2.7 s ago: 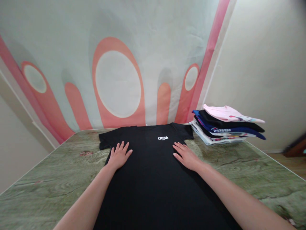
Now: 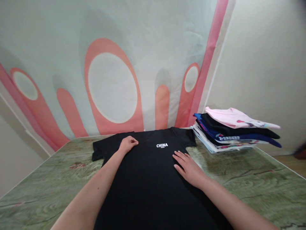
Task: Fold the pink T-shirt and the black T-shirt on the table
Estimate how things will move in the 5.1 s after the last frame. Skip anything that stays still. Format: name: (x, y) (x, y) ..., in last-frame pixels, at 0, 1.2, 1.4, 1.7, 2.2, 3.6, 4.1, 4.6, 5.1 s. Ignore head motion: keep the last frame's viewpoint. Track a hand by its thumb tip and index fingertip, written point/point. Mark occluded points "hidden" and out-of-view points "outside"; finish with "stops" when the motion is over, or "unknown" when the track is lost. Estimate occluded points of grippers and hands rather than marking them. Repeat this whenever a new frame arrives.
left hand: (138, 143)/(138, 143) (136, 142)/(135, 142) (136, 141)/(136, 141) (139, 127)/(141, 124) (135, 158)/(132, 150) outside outside outside outside

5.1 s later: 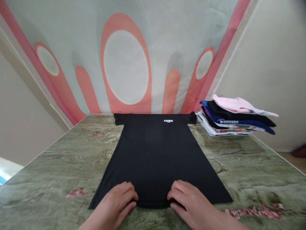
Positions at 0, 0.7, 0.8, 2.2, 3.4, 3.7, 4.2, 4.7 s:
black T-shirt with CHINA print: (157, 149) (157, 150) (156, 149) (158, 155) (158, 155) (157, 157) stops
left hand: (134, 204)/(138, 204) (128, 200)/(136, 200) (126, 200)/(135, 202) (145, 146)/(142, 136) (144, 140)/(144, 131) (151, 134)/(149, 128) (160, 145)/(161, 137) (156, 144)/(156, 135)
right hand: (174, 206)/(170, 203) (177, 201)/(174, 204) (178, 202)/(175, 205) (177, 149)/(175, 140) (173, 144)/(171, 137) (165, 136)/(166, 130) (164, 145)/(163, 136) unknown

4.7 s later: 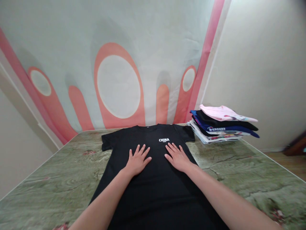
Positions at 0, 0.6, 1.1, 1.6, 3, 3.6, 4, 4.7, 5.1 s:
black T-shirt with CHINA print: (153, 176) (153, 176) (154, 169) (154, 168) (119, 173) (149, 165) (153, 168) (129, 166) (131, 167)

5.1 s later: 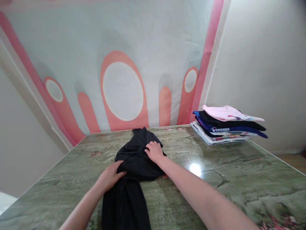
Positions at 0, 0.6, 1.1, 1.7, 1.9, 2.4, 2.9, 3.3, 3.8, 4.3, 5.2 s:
black T-shirt with CHINA print: (134, 168) (118, 165) (170, 167) (164, 168) (165, 168) (176, 169) (177, 170) (176, 171) (171, 169) (165, 169) (161, 166)
left hand: (123, 170)/(124, 162) (107, 158)/(110, 157) (148, 158)/(153, 153) (145, 142)/(143, 142) (147, 140)/(147, 140) (166, 132)/(166, 132) (168, 137)/(164, 139) (164, 136)/(162, 140) (134, 125)/(132, 125) (150, 157)/(148, 149) (131, 164)/(127, 164)
right hand: (145, 150)/(146, 149) (145, 136)/(145, 138) (188, 128)/(188, 124) (167, 142)/(167, 139) (171, 144)/(169, 140) (185, 135)/(182, 133) (182, 138)/(178, 138) (182, 140)/(178, 139) (182, 141)/(178, 139) (179, 143)/(176, 141) (188, 177)/(182, 174)

